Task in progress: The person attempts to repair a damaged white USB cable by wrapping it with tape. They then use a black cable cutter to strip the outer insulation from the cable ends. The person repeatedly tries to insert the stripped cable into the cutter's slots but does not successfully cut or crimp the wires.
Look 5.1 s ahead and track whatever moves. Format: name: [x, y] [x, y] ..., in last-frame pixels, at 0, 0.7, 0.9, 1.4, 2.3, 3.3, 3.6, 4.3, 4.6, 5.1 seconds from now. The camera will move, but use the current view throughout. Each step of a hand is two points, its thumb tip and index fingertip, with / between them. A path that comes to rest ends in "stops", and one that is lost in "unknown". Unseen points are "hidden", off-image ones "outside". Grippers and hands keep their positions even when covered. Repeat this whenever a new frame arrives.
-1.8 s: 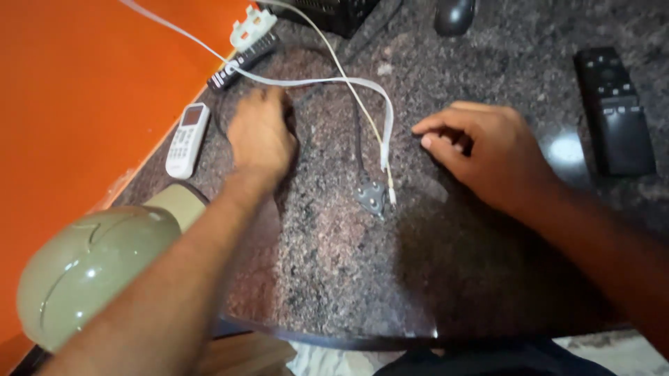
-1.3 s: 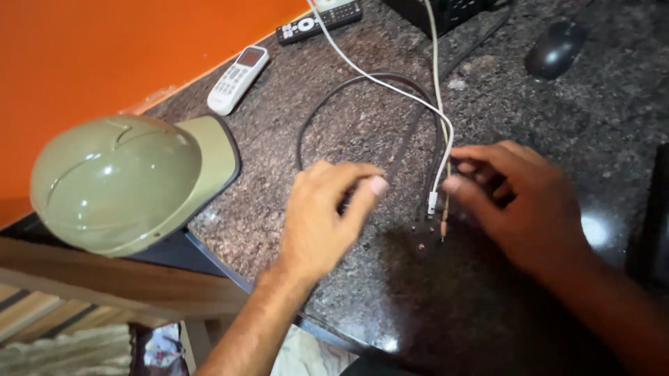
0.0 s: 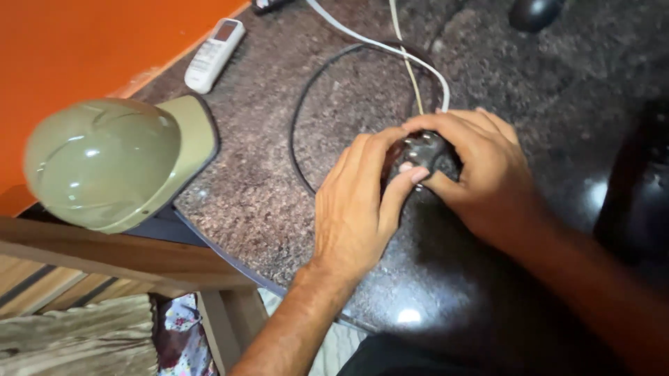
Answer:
black power cord with three-pin plug: [423, 155] [441, 157] [438, 159] [419, 181] [412, 205] [401, 185] [393, 178] [398, 183] [399, 180] [399, 189]
white USB cable: [402, 53] [402, 53] [402, 53] [402, 53] [478, 65] [473, 51] [435, 71] [458, 86] [469, 81] [471, 88]
left hand: [420, 172]/[403, 136] [346, 161]/[345, 153] [341, 93]/[341, 78] [411, 179]/[410, 152] [421, 244]/[387, 177] [417, 209]/[382, 171] [411, 204]/[376, 165] [414, 210]/[384, 170] [414, 210]/[383, 170] [407, 213]/[397, 166]
right hand: [411, 171]/[412, 125] [414, 174]/[424, 120] [427, 170]/[435, 121] [420, 183]/[434, 148] [447, 137]/[451, 125] [434, 133]/[443, 104] [436, 148]/[433, 120] [430, 157]/[438, 131] [427, 154]/[436, 132] [420, 176]/[414, 162]

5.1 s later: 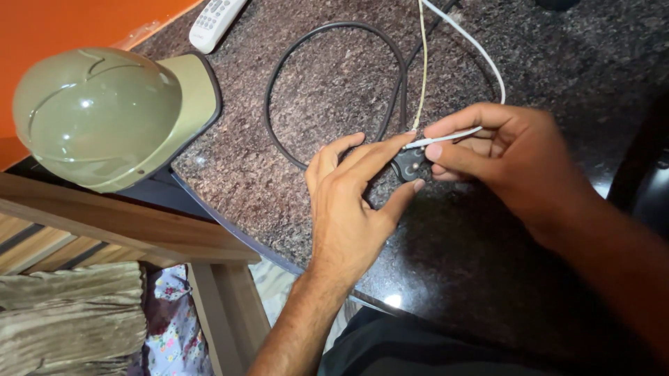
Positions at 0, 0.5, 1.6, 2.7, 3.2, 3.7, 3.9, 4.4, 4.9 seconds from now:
white USB cable: [492, 65] [481, 73] [478, 77] [508, 70] [494, 77] [496, 75] [493, 70] [493, 80] [498, 75]
right hand: [434, 153]/[428, 139] [432, 156]/[427, 148] [440, 145]/[436, 144] [432, 155]/[429, 146] [433, 163]/[432, 155] [437, 151]/[435, 146] [443, 141]/[441, 133] [441, 160]/[440, 155] [439, 147]/[439, 142]

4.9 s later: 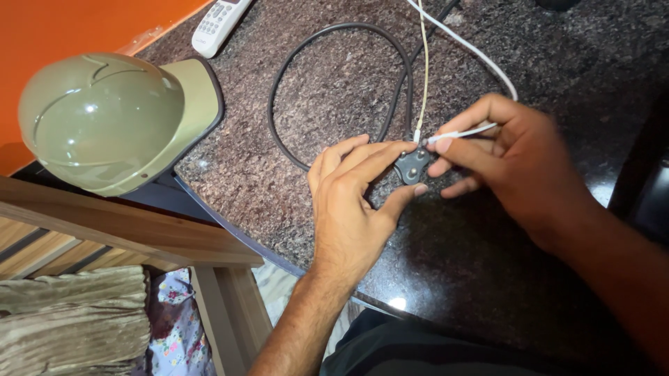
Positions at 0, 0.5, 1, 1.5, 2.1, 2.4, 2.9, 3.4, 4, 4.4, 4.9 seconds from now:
white USB cable: [500, 72] [500, 72] [501, 74] [498, 72] [502, 74] [500, 72] [501, 77] [518, 62] [495, 74] [505, 70] [489, 78]
right hand: [442, 145]/[442, 140] [437, 156]/[437, 150] [436, 157]/[434, 150] [433, 155]/[430, 147] [439, 156]/[439, 150] [441, 145]/[439, 138] [438, 160]/[438, 152] [446, 137]/[445, 128] [443, 145]/[440, 137] [438, 152]/[436, 144] [450, 155]/[440, 148]

